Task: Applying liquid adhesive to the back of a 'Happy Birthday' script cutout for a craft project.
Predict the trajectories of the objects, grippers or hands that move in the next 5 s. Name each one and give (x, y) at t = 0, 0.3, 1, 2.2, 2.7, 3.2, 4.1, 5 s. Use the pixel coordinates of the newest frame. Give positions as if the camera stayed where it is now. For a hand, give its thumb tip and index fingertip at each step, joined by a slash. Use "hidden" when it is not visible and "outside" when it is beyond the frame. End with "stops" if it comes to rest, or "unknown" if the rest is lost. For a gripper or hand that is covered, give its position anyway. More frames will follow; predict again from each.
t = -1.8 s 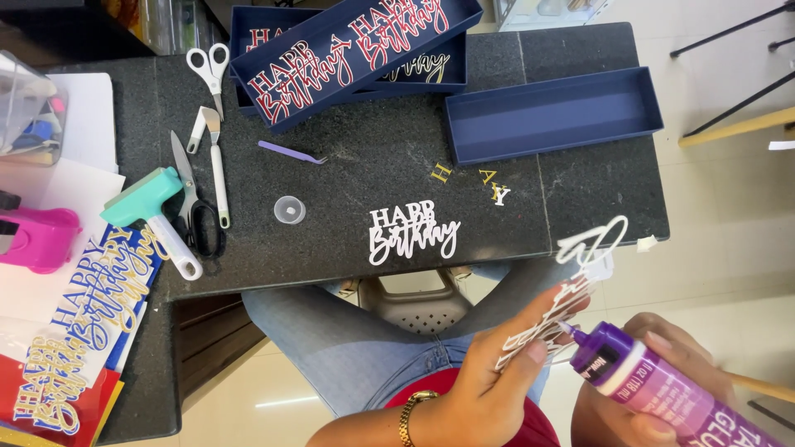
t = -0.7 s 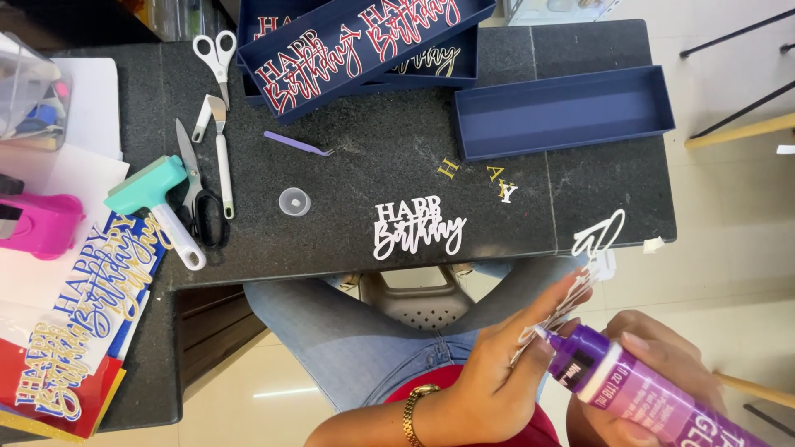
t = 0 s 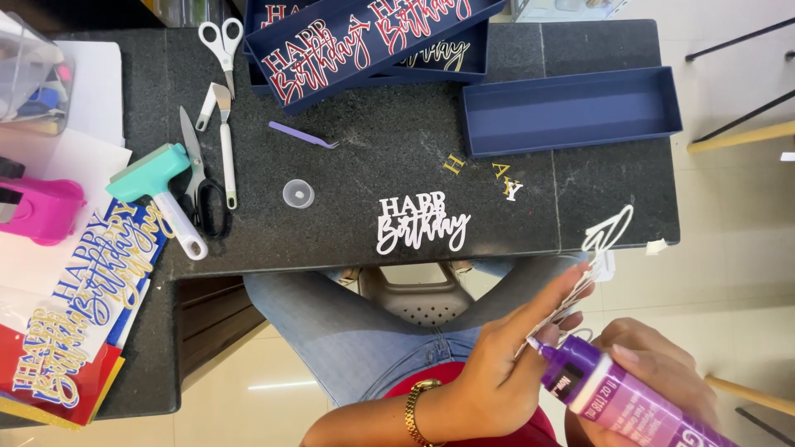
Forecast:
white Birthday script cutout: (574, 288) (576, 290) (579, 296) (554, 281) (498, 267) (545, 312) (554, 313) (554, 316)
purple tacky glue bottle: (636, 407) (641, 407) (647, 410) (690, 412) (710, 357) (629, 392) (641, 391) (638, 388)
left hand: (552, 328)/(576, 271) (551, 331)/(577, 272) (553, 336)/(581, 278) (536, 316)/(554, 272) (495, 293)/(491, 276) (529, 326)/(539, 309) (537, 328)/(536, 332) (534, 329)/(542, 326)
right hand: (578, 417)/(611, 348) (594, 416)/(621, 341) (628, 395)/(625, 350) (636, 392)/(656, 362) (714, 366)/(678, 331) (580, 396)/(612, 335) (600, 378)/(640, 342) (608, 401)/(632, 337)

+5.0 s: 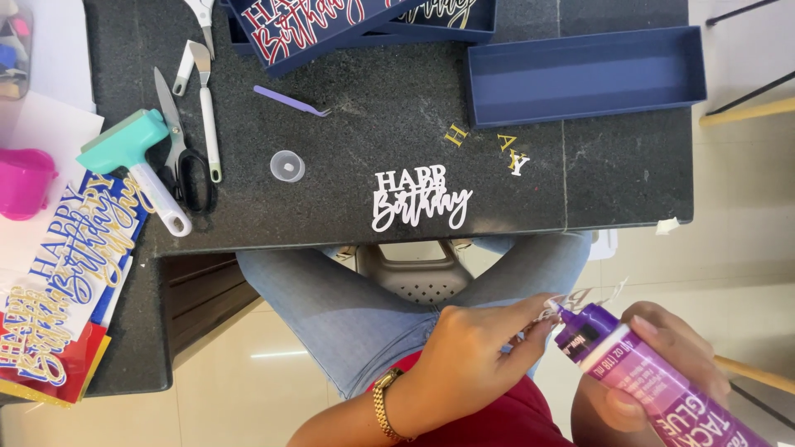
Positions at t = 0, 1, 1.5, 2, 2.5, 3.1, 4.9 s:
purple tacky glue bottle: (648, 382) (650, 387) (641, 393) (633, 391) (636, 392) stops
left hand: (541, 321)/(550, 317) (546, 318)/(530, 334) (541, 316)/(557, 295) (535, 318)/(557, 299) (542, 320)/(559, 297) (540, 317)/(542, 319) (532, 309)/(533, 314)
right hand: (615, 394)/(644, 328) (614, 379)/(649, 343) (609, 416)/(631, 395) (605, 400)/(625, 336) (605, 397)/(637, 337) (607, 397)/(645, 340) (599, 379)/(631, 340)

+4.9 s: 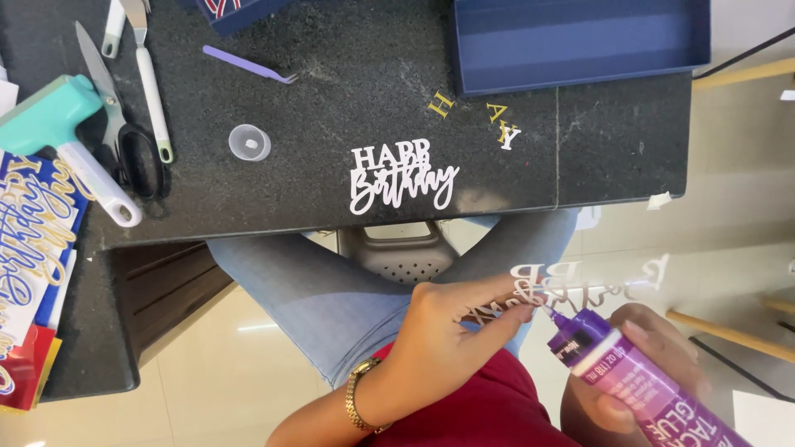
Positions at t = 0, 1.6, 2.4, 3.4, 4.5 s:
white Birthday script cutout: (556, 292) (539, 275) (552, 271) (550, 255) (545, 252)
purple tacky glue bottle: (638, 387) (662, 383) (633, 381) (632, 380) (624, 376)
left hand: (528, 306)/(529, 311) (523, 303)/(521, 303) (525, 304)/(532, 307) (515, 291)/(534, 263) (509, 290)/(536, 267)
right hand: (594, 372)/(629, 331) (692, 356)/(668, 377) (590, 365)/(634, 321) (607, 361)/(634, 397) (601, 376)/(622, 328)

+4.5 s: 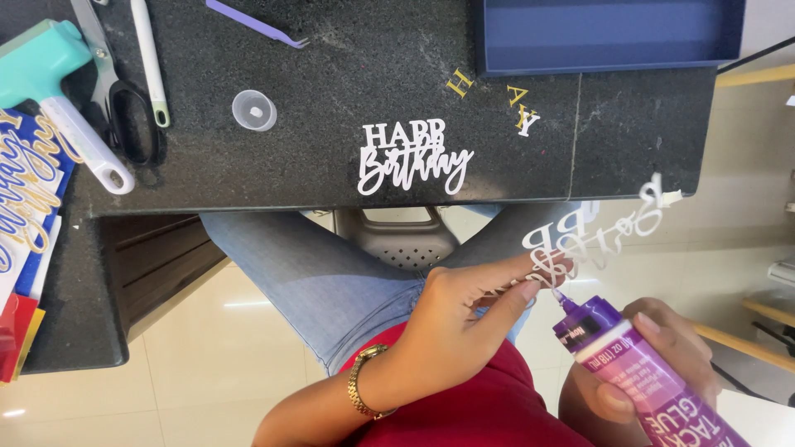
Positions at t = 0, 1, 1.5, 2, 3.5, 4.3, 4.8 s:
white Birthday script cutout: (574, 248) (584, 252) (574, 247) (573, 251) (554, 239) (530, 254) (528, 286)
purple tacky glue bottle: (641, 379) (637, 373) (626, 376) (626, 377) (663, 380) (711, 296) (691, 324)
left hand: (532, 286)/(562, 264) (527, 296)/(562, 251) (526, 294)/(563, 251) (526, 296)/(563, 251) (520, 289)/(553, 242) (467, 270)/(487, 209) (485, 219)/(517, 181)
right hand: (617, 377)/(641, 330) (600, 379)/(640, 324) (589, 375)/(628, 320) (596, 377)/(631, 323) (655, 321)/(607, 355) (768, 316)/(680, 272) (737, 344)/(647, 320)

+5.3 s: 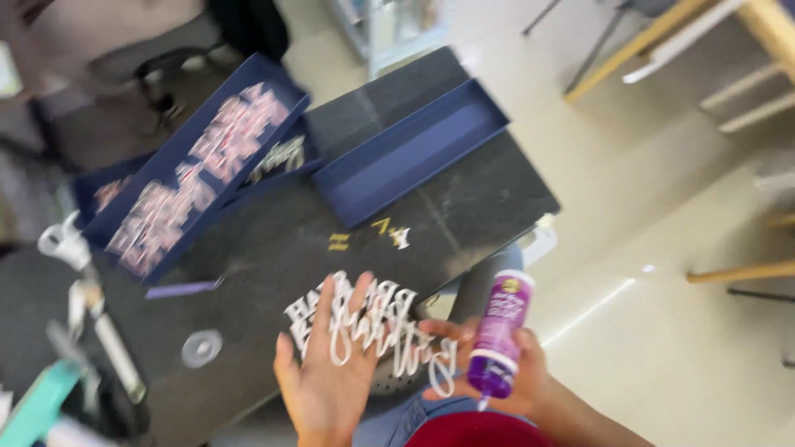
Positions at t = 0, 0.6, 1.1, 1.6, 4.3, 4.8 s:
white Birthday script cutout: (390, 328) (381, 305) (397, 342) (384, 376) (388, 382) (391, 385)
purple tacky glue bottle: (501, 333) (507, 340) (601, 362) (517, 422) (541, 375) (546, 382)
left hand: (287, 330)/(333, 275) (330, 323)/(345, 272) (351, 362)/(374, 293) (358, 414)/(381, 328) (369, 411)/(404, 334) (375, 411)/(408, 332)
right hand: (516, 336)/(465, 341) (523, 353)/(466, 340) (572, 341)/(578, 368) outside/(485, 375) (539, 384)/(547, 345) (556, 334)/(555, 362)

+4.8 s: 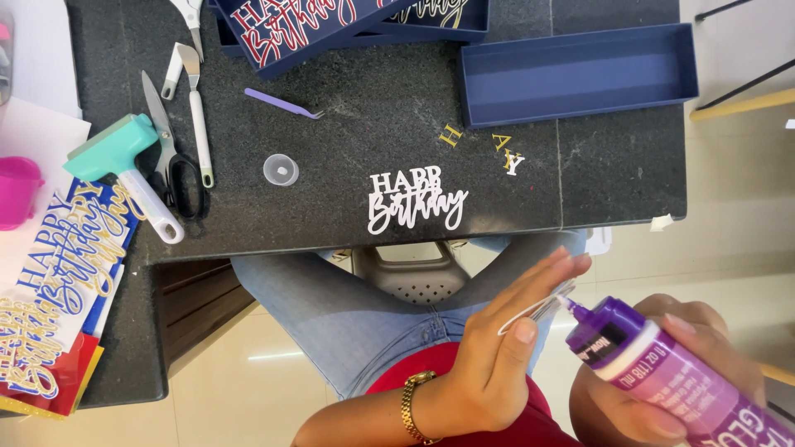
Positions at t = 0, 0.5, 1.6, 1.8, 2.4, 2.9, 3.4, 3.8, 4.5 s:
purple tacky glue bottle: (673, 382) (660, 384) (631, 397) (627, 405) (665, 397) (692, 371) (682, 369) (665, 375) (654, 385)
left hand: (525, 325)/(570, 265) (526, 321)/(567, 266) (522, 321)/(558, 264) (524, 316)/(555, 261) (513, 280)/(550, 244) (512, 267)/(539, 235) (475, 257)/(541, 228) (489, 281)/(550, 237) (499, 301)/(563, 249)
right hand: (714, 343)/(704, 369) (644, 365)/(660, 320) (566, 381)/(618, 332) (564, 389)/(620, 335) (667, 393)/(674, 384) (676, 326)/(686, 384) (642, 383)/(636, 317) (590, 380)/(619, 310) (602, 395)/(616, 322)

